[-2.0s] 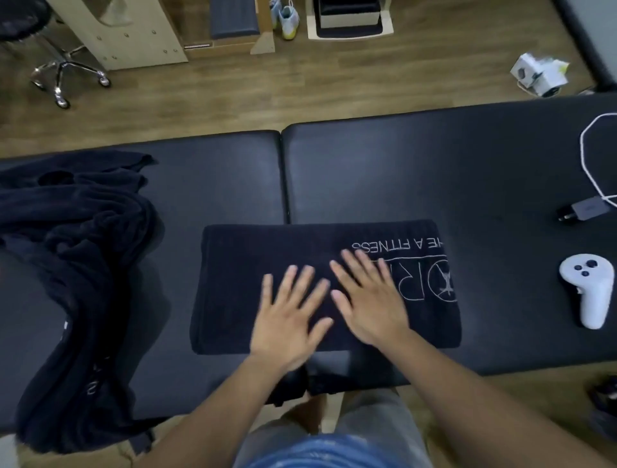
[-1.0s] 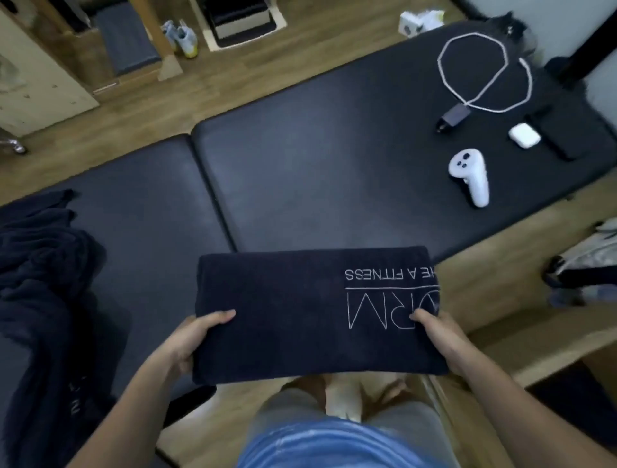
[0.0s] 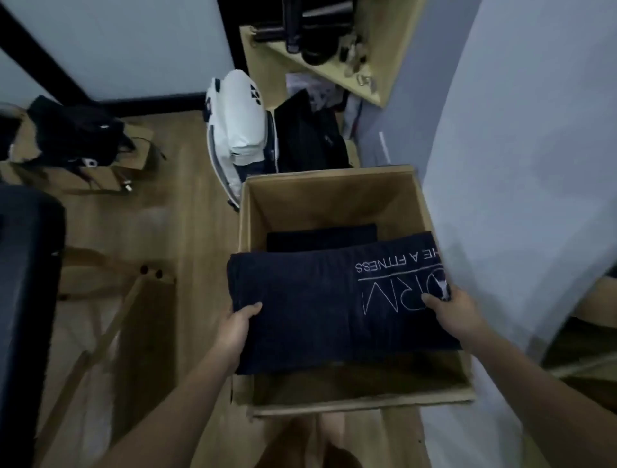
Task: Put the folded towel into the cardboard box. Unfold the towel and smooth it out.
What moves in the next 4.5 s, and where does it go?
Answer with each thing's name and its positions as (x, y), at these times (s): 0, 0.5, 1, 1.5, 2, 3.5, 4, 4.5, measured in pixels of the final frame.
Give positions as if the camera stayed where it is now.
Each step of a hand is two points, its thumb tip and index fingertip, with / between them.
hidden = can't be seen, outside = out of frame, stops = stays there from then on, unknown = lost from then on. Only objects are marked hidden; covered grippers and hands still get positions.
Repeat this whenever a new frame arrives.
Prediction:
navy towel with white logo: (342, 304) (328, 242) (328, 242) hidden hidden hidden hidden hidden
left hand: (263, 299)/(255, 297) (271, 266)/(257, 267) (287, 245)/(283, 244) outside unknown
right hand: (421, 294)/(423, 292) (383, 271)/(393, 259) (357, 240)/(366, 224) outside/(11, 372) unknown

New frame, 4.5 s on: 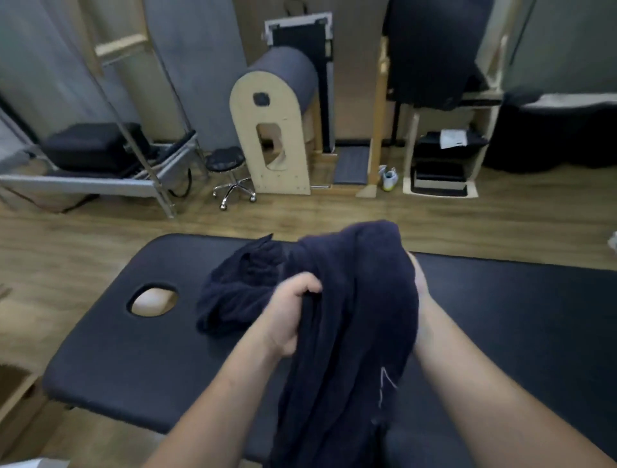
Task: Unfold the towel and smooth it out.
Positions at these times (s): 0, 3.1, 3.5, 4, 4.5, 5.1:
navy towel with white logo: (342, 309) (426, 60) (360, 164) (317, 233) (291, 273) (289, 288)

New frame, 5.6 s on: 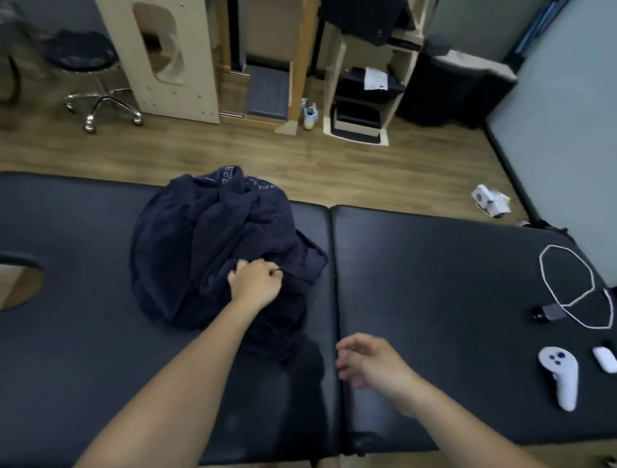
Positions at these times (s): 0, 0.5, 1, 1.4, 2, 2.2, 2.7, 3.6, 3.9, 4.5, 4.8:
navy towel with white logo: (227, 249) (221, 267) (259, 234) (272, 255) (273, 268) (275, 266) (283, 273) (308, 293) (294, 298) (238, 353) (229, 349)
left hand: (276, 267)/(278, 271) (265, 330)/(253, 315) (86, 173)/(81, 159) (273, 284)/(295, 302) (208, 264)/(225, 250) (190, 279)/(209, 271) (250, 293)/(261, 275) (290, 328)/(273, 285) (115, 263)/(136, 229) (167, 397)/(175, 376) (105, 453)/(105, 460)
right hand: (342, 355)/(338, 354) (304, 281)/(289, 280) (403, 125)/(381, 143) (332, 260)/(331, 269) (422, 293)/(414, 284) (437, 270)/(426, 274) (470, 271)/(470, 268) (341, 409)/(334, 404) (379, 306)/(372, 302) (310, 318)/(300, 308) (338, 315)/(336, 325)

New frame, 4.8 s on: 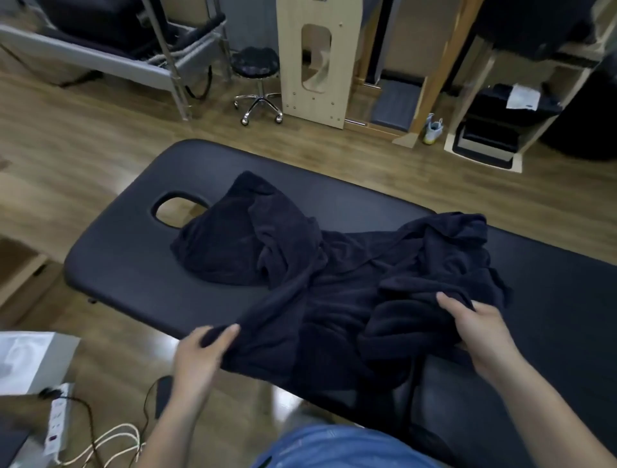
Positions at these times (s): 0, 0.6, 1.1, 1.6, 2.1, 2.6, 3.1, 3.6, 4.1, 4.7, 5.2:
navy towel with white logo: (333, 290) (345, 295) (354, 306) (358, 306) (359, 309) (360, 296) (377, 294) (373, 293) (364, 293) (383, 326) (393, 330)
left hand: (237, 326)/(232, 336) (286, 282)/(287, 277) (304, 398)/(296, 394) (326, 305)/(317, 281) (310, 309)/(294, 277) (387, 309)/(383, 321) (402, 310)/(399, 332) (378, 307)/(387, 310) (390, 310)/(394, 314) (410, 289)/(409, 274) (423, 280)/(420, 277)
right hand: (435, 293)/(430, 303) (435, 305)/(421, 304) (414, 358)/(409, 357) (495, 306)/(482, 311) (418, 386)/(412, 359) (427, 354)/(436, 343) (413, 376)/(426, 393) (384, 363)/(377, 357) (409, 312)/(404, 301) (414, 281)/(422, 262) (426, 279)/(445, 246)

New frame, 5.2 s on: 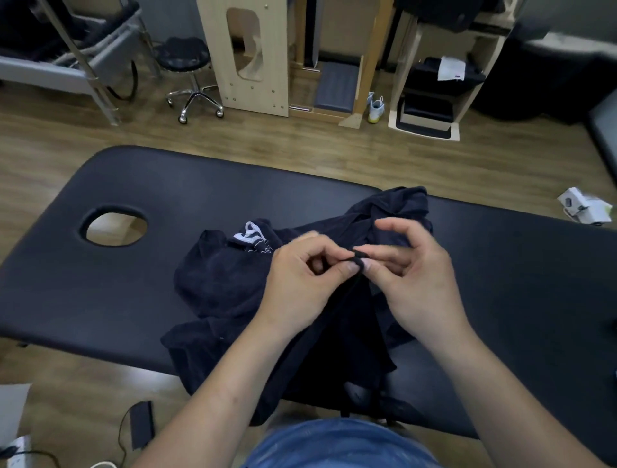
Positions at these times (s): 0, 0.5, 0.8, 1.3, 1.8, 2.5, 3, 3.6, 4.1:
navy towel with white logo: (333, 318) (374, 302) (482, 186) (524, 47) (323, 123) outside outside (482, 41) outside
left hand: (356, 264)/(352, 261) (462, 182)/(469, 186) outside unknown
right hand: (360, 261)/(370, 226) (462, 191)/(488, 155) (577, 41)/(612, 6) outside outside outside (600, 87)/(580, 84) outside unknown

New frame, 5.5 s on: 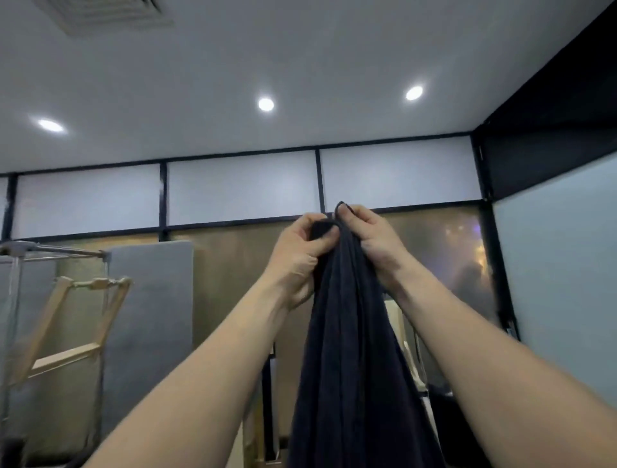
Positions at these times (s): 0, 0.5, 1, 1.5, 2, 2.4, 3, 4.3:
navy towel with white logo: (355, 362) (387, 384) (386, 405) (375, 422) (379, 461) (360, 453) (332, 462) outside
left hand: (335, 233)/(331, 227) (359, 259)/(351, 256) (339, 282)/(350, 282) (348, 262)/(351, 264) (337, 268)/(345, 282) (333, 270)/(338, 280) (301, 269)/(309, 279) (227, 320)/(233, 335)
right hand: (334, 210)/(332, 222) (365, 243)/(359, 245) (364, 269)/(355, 277) (351, 264)/(321, 269) (343, 264)/(365, 291) (342, 300)/(346, 300) (338, 374)/(352, 383) outside

